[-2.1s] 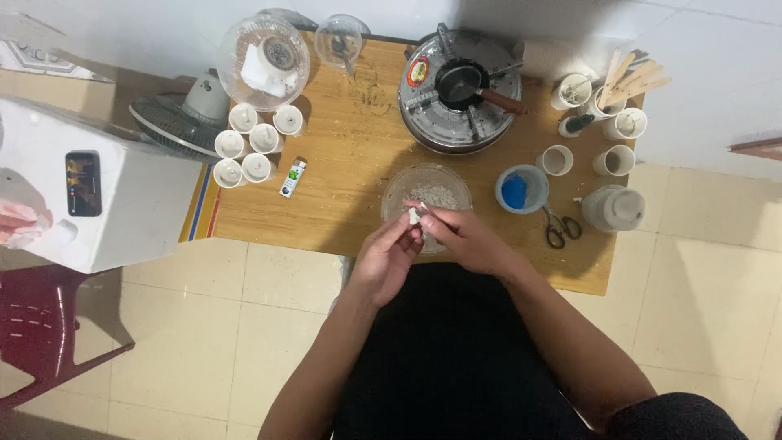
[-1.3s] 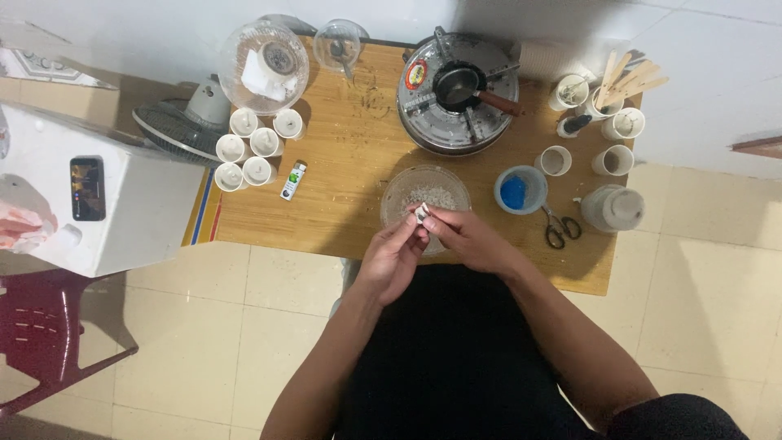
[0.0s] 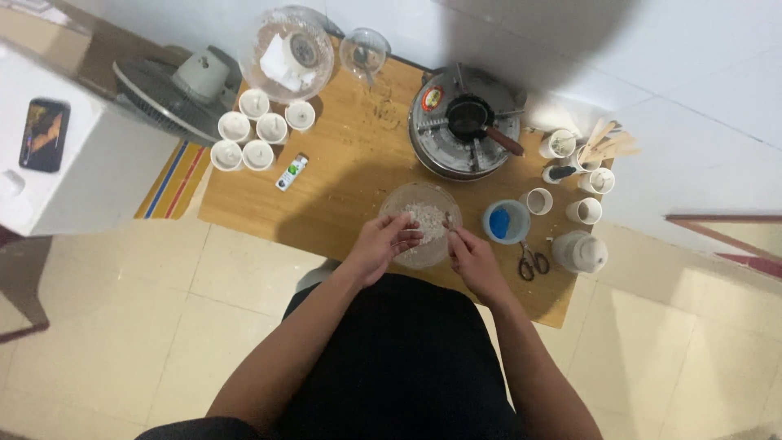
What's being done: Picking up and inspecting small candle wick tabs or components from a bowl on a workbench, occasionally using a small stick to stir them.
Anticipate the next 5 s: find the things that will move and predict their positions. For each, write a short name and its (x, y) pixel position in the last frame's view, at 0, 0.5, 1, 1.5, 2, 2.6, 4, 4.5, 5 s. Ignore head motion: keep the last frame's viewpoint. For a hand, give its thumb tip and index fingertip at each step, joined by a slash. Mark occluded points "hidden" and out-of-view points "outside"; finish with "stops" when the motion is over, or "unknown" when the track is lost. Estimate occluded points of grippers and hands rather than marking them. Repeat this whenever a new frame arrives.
small white molded piece: (407, 216) (404, 207) (397, 203) (400, 212) (410, 222) (407, 218) (422, 216) stops
thin metal carving tool: (448, 222) (444, 245) (437, 237) (439, 239) (448, 247) (457, 238) (429, 223) stops
left hand: (408, 216)/(413, 220) (408, 207)/(411, 206) (399, 206)/(404, 200) (402, 211)/(404, 205) (411, 225)/(411, 220) (410, 219)/(409, 214) (422, 220)/(422, 212) stops
right hand: (454, 236)/(440, 236) (439, 243)/(440, 238) (436, 243)/(437, 230) (438, 245)/(435, 223) (450, 253)/(437, 234) (454, 245)/(449, 225) (436, 219)/(432, 252) (435, 215)/(432, 248) (431, 217)/(436, 254)

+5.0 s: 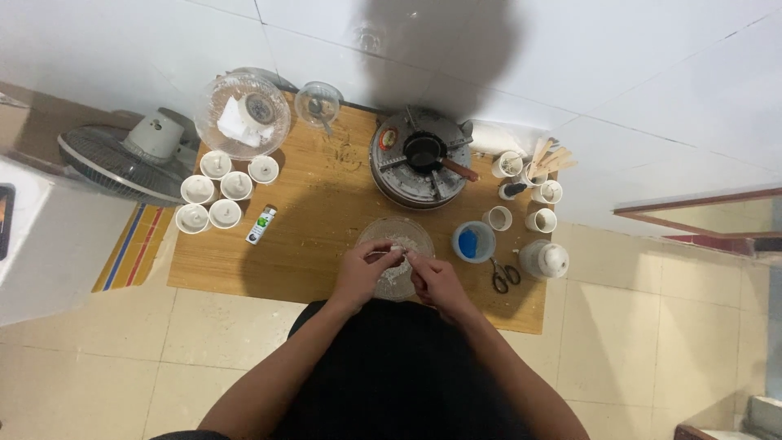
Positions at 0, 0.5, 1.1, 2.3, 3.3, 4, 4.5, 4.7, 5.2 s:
right hand: (407, 249)/(417, 283) (411, 249)/(422, 282) (411, 247)/(421, 280) (408, 249)/(402, 241) (407, 246)/(397, 252) (411, 251)/(397, 251) (410, 250)/(402, 245) stops

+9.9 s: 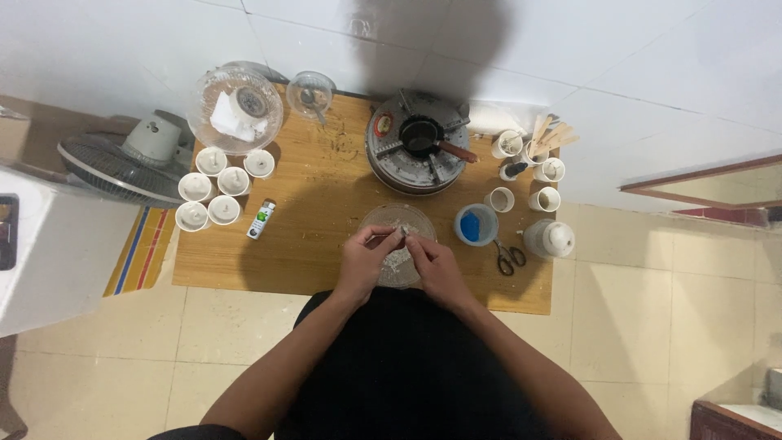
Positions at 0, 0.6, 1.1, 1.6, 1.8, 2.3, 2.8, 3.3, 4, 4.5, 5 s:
small white molded piece: (403, 230) (405, 231) (405, 237) (405, 243) (406, 246) (397, 249) stops
thin metal carving tool: (407, 235) (409, 234) (410, 240) (411, 245) (412, 249) (403, 252) stops
left hand: (404, 233)/(398, 229) (405, 234)/(398, 231) (405, 241)/(400, 238) (404, 248)/(397, 247) (403, 249)/(397, 247) (394, 251)/(391, 243) (386, 249)/(384, 248) (386, 246)/(386, 245) (390, 247)/(388, 250) (392, 250)/(387, 251) (391, 247)/(389, 240)
right hand: (407, 237)/(397, 230) (409, 239)/(400, 227) (411, 246)/(402, 235) (413, 248)/(402, 238) (411, 250)/(398, 249) (405, 259)/(397, 242) (400, 258)/(392, 238) (402, 257)/(395, 239) (400, 258)/(397, 237) (400, 253)/(396, 237) (398, 255)/(390, 229)

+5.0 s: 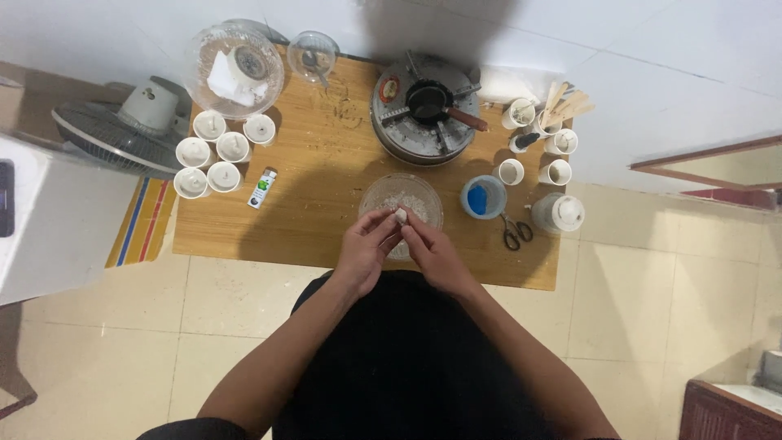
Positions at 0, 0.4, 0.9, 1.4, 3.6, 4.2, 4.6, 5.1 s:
small white molded piece: (401, 215) (407, 214) (397, 213) (401, 216) hidden (426, 201) (410, 214) (410, 209)
thin metal carving tool: (407, 216) (414, 221) (401, 219) (407, 220) hidden (430, 207) (417, 219) (414, 213)
left hand: (397, 216)/(394, 210) (406, 214)/(403, 212) (394, 210)/(390, 211) (397, 218)/(394, 217) (408, 188)/(404, 190) (415, 198)/(414, 195) (405, 214)/(404, 212) (406, 209)/(403, 208)
right hand: (404, 224)/(396, 198) (414, 221)/(411, 255) (405, 219)/(403, 254) (408, 227)/(400, 241) (410, 197)/(402, 183) (421, 199)/(417, 225) (414, 220)/(406, 202) (412, 216)/(406, 202)

